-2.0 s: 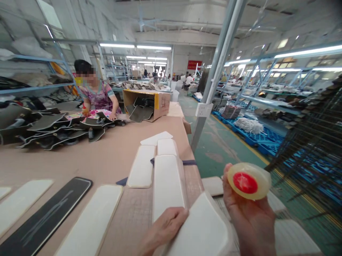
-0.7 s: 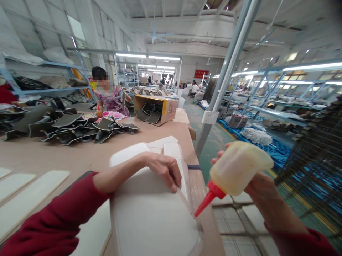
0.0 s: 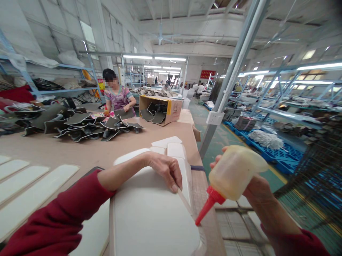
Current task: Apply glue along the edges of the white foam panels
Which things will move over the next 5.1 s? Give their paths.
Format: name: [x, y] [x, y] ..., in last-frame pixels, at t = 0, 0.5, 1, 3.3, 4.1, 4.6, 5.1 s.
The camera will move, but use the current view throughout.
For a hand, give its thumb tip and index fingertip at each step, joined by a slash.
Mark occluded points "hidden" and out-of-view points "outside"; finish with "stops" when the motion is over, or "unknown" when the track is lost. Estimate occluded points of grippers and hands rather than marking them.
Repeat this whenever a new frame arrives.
glue squeeze bottle with red nozzle: [234, 174] [235, 173] [240, 169] hidden hidden [249, 188] [236, 178]
white foam panel: [152, 213] [152, 209] [150, 198] [145, 196] [144, 199] [162, 197] [158, 203]
left hand: [178, 197]/[181, 197] [175, 190]/[177, 189] [167, 173]/[168, 173] [160, 165]/[158, 167] [156, 161]/[155, 163] [160, 164]/[156, 168] [160, 164]/[156, 167]
right hand: [243, 171]/[226, 151] [245, 170]/[230, 152] [247, 171]/[243, 155] unknown

